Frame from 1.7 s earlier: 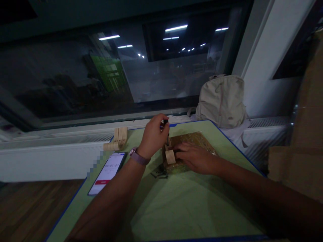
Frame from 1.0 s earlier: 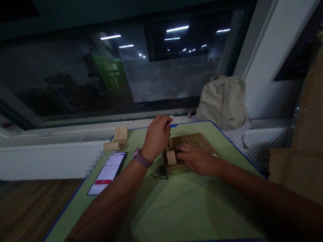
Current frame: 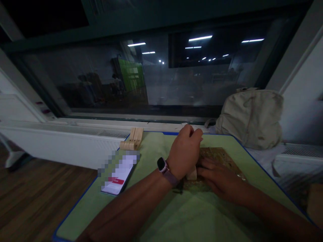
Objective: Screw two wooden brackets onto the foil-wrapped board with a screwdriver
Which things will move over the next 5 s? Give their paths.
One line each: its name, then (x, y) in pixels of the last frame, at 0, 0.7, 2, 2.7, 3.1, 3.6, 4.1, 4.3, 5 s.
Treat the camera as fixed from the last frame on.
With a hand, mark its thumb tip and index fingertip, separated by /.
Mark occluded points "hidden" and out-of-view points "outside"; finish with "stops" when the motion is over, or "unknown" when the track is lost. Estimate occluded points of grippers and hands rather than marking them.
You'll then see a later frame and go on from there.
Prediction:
black-handled screwdriver: hidden (194, 134) (189, 138) (187, 142) stops
left hand: (199, 138)/(201, 137) (193, 136)/(197, 132) (194, 133)/(194, 132) (190, 132)/(189, 132) (190, 132)/(189, 132) (190, 132)/(189, 133) (188, 131)/(190, 129) (188, 131)/(191, 128) (191, 133)/(193, 128)

